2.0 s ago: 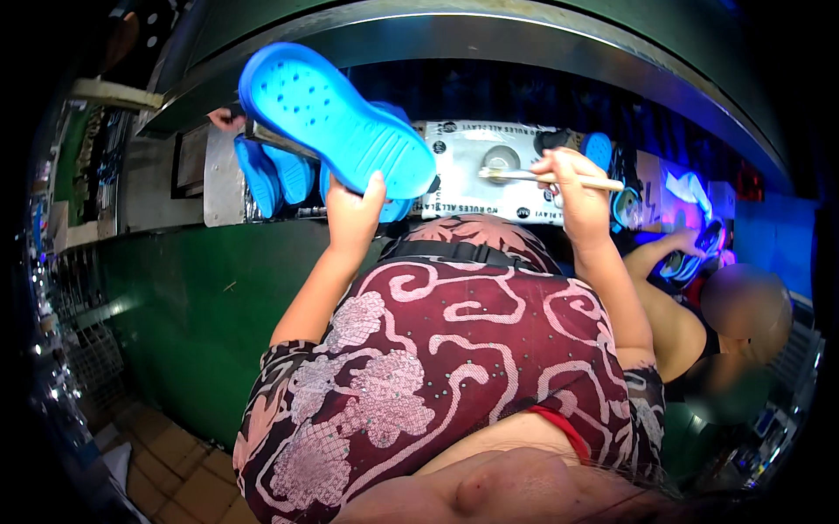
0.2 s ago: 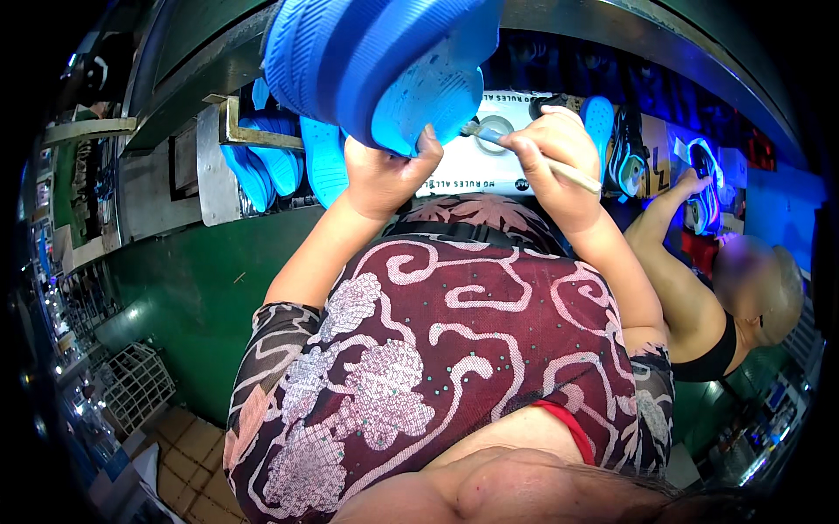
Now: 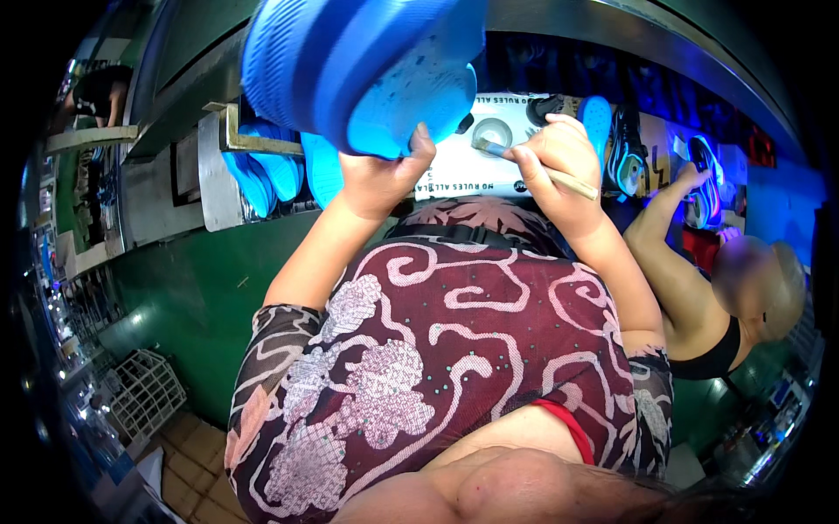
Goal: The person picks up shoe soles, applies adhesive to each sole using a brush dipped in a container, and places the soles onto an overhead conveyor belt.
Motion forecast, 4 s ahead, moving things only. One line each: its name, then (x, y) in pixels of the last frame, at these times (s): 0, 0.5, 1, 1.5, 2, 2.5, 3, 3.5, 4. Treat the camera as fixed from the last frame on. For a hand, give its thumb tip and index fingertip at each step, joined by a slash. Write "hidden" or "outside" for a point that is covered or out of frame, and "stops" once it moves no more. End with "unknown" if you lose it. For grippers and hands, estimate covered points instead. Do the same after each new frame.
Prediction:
wooden-handled glue brush: (535, 168) (610, 214) (606, 229) (581, 191) (548, 166) (493, 140) (508, 140) (531, 159) (518, 163)
blue shoe sole: (370, 72) (624, 105) hidden hidden hidden hidden hidden hidden hidden
blue shoe sole: (349, 126) (349, 126) (349, 126) (349, 126) (349, 126) (329, 154) (267, 160) (284, 76) (328, 70)
left hand: (420, 130)/(409, 103) (540, 123)/(549, 99) unknown
right hand: (520, 152)/(528, 163) (605, 194)/(591, 197) (617, 219)/(600, 218) (567, 168)/(553, 174) (545, 145)/(532, 155) (481, 139)/(484, 137) (499, 133)/(499, 137) (537, 141)/(518, 149) (495, 151)/(498, 154)

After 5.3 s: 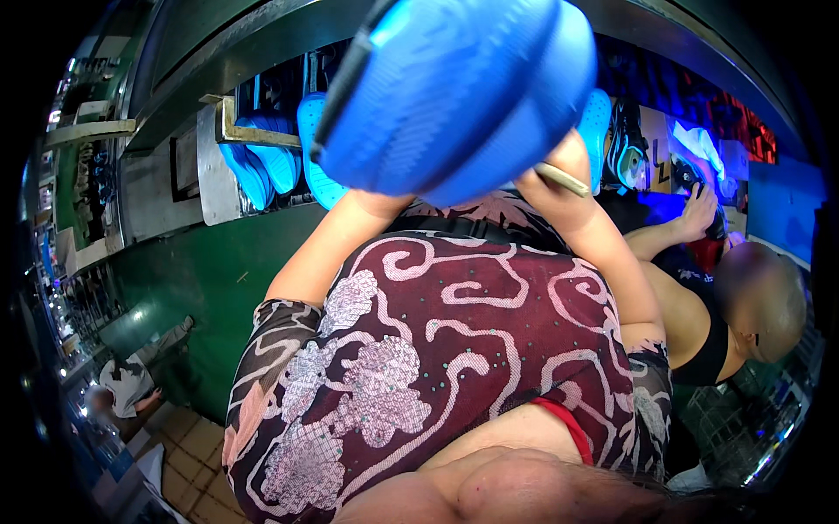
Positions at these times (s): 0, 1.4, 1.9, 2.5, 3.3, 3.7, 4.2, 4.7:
wooden-handled glue brush: (548, 172) (644, 244) (614, 186) (520, 125) (483, 120) (498, 129) (489, 133) (468, 126)
blue shoe sole: (313, 147) (313, 147) (313, 147) (307, 152) (239, 81) (269, 48) (238, 60) (240, 61)
right hand: (502, 150)/(509, 152) (646, 230)/(642, 234) (605, 166)/(603, 172) (516, 105)/(503, 120) (458, 103)/(455, 119) (466, 117)/(477, 127) (455, 119)/(465, 128) (448, 109)/(453, 119)

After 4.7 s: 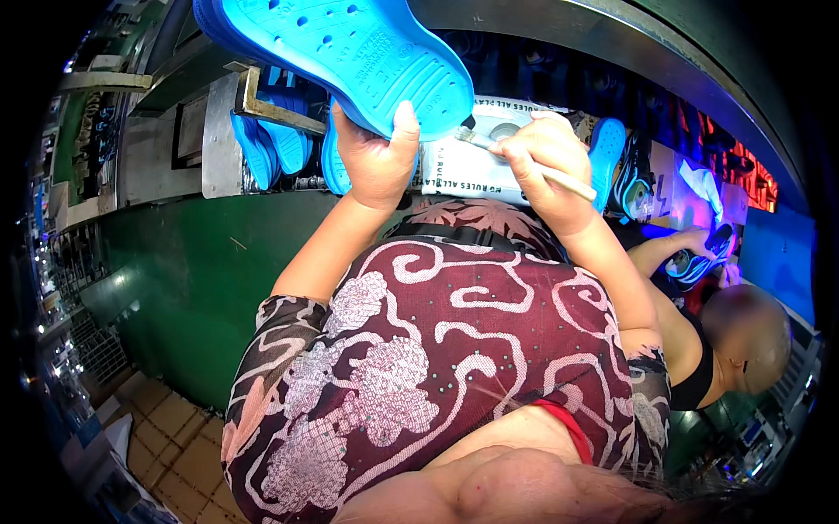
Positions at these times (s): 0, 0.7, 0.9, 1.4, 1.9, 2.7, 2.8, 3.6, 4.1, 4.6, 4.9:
wooden-handled glue brush: (527, 164) (588, 176) (616, 203) (648, 266) (629, 227) (545, 165) (539, 156) (533, 150) (569, 157) (526, 171) (522, 171)
blue shoe sole: (357, 55) (321, 14) (510, 10) hidden hidden hidden hidden hidden hidden hidden hidden
blue shoe sole: (380, 161) (380, 161) (380, 161) (380, 161) (380, 161) (380, 161) (390, 139) (391, 131) (327, 97) (424, 88) (420, 96)
left hand: (413, 109)/(362, 77) (407, 108)/(366, 65) (439, 117)/(428, 59) unknown
right hand: (515, 146)/(514, 153) (571, 158)/(567, 163) (599, 180)/(592, 186) (651, 250)/(644, 252) (636, 219)/(626, 220) (544, 157)/(540, 158) (528, 150)/(530, 148) (523, 146)/(525, 146) (578, 142)/(555, 146) (510, 158)/(515, 165) (506, 156)/(513, 163)

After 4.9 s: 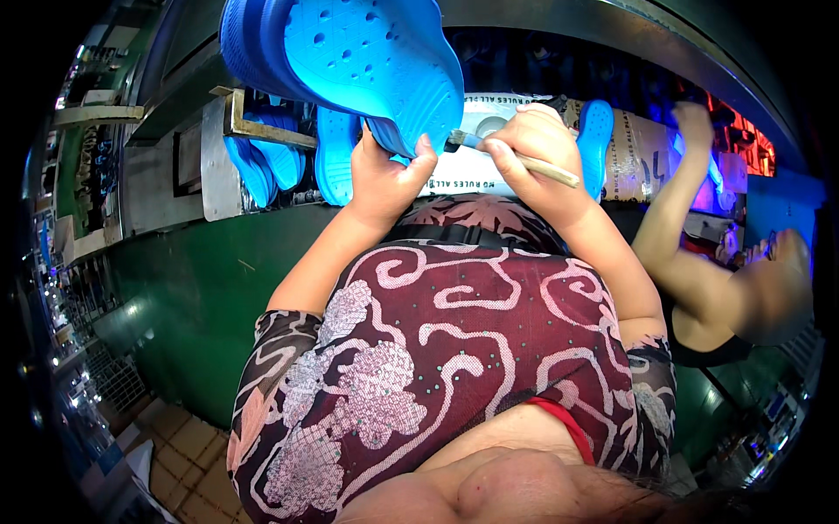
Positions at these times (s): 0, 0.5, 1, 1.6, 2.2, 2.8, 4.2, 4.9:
wooden-handled glue brush: (514, 157) (516, 169) (523, 162) (582, 161) (599, 201) (639, 182) hidden hidden
blue shoe sole: (363, 65) (344, 80) (345, 97) hidden hidden hidden hidden outside
left hand: (425, 141)/(400, 108) (424, 141)/(401, 111) (430, 139)/(423, 123) (409, 115)/(390, 72) (575, 81)/(583, 56) outside outside outside
right hand: (496, 144)/(505, 151) (491, 157)/(501, 159) (497, 149)/(507, 159) (568, 144)/(560, 155) (608, 183)/(583, 188) (665, 161)/(636, 144) unknown

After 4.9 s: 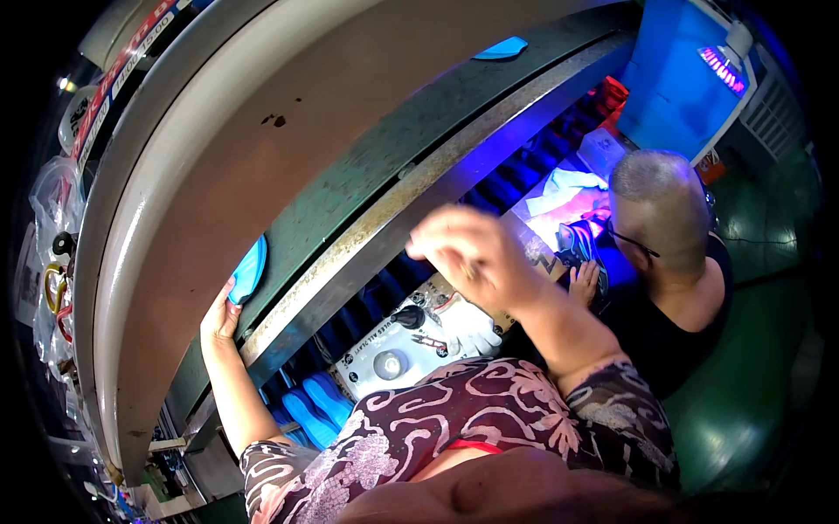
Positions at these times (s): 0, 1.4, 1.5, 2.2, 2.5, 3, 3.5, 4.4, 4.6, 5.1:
wooden-handled glue brush: hidden (535, 314) (541, 320) (546, 334) (549, 334) (547, 333) (543, 332) (489, 337) (475, 351) (458, 347)
blue shoe sole: (248, 269) (326, 185) (326, 185) (327, 163) (329, 150) (365, 163) (542, 10) hidden hidden hidden
blue shoe sole: (309, 417) (309, 417) (309, 417) (309, 417) (309, 417) (309, 417) (309, 417) (309, 417) (309, 417) (321, 402)
left hand: (230, 279)/(229, 266) (306, 219)/(309, 205) (308, 217)/(311, 202) (306, 196)/(307, 184) (311, 183)/(310, 172) (331, 204)/(339, 198) (497, 19)/(501, 34) (358, 391)/(366, 388) (351, 410)/(354, 402) (334, 417)/(320, 411)
right hand: (440, 260)/(428, 259) (556, 305)/(530, 315) (565, 306)/(536, 317) (568, 317)/(537, 330) (570, 318)/(538, 331) (567, 318)/(535, 332) (570, 320)/(542, 329) (506, 319)/(477, 335) (489, 330)/(464, 347) (464, 332)/(455, 342)

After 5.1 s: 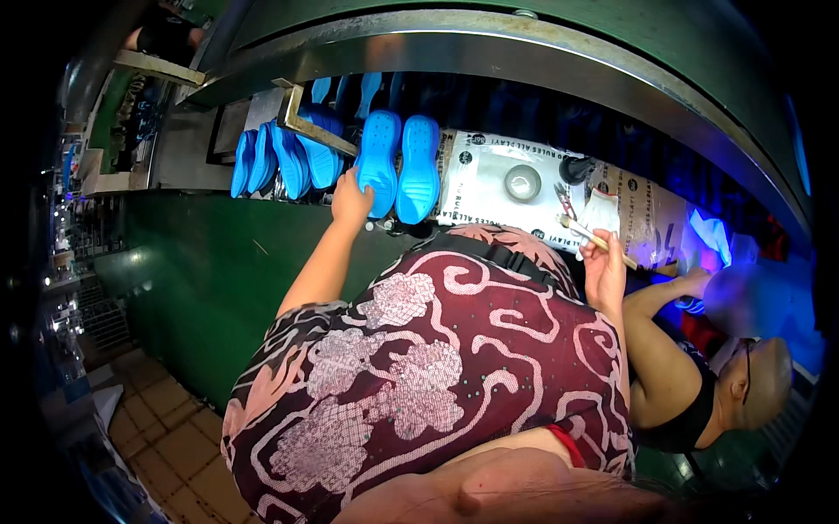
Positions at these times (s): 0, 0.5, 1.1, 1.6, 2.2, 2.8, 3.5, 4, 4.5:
wooden-handled glue brush: (596, 241) (550, 191) (546, 186) (589, 202) (583, 210) (571, 210) (600, 231) (626, 261) (614, 274)
blue shoe sole: (378, 161) (382, 160) (355, 168) (434, 82) (465, 83) (462, 92) (517, 146) (622, 134) hidden
left hand: (370, 187)/(357, 170) (364, 182)/(358, 180) (377, 218)/(374, 206) (457, 159)/(448, 137) (485, 167)/(481, 144) (485, 171)/(483, 148) (493, 174)/(500, 153) (567, 170)/(569, 136) unknown
right hand: (617, 235)/(598, 233) (542, 183)/(540, 186) (541, 177)/(541, 181) (615, 192)/(589, 195) (573, 192)/(569, 197) (558, 196)/(560, 200) (573, 194)/(573, 206) (626, 240)/(609, 242) (620, 263)/(606, 264)

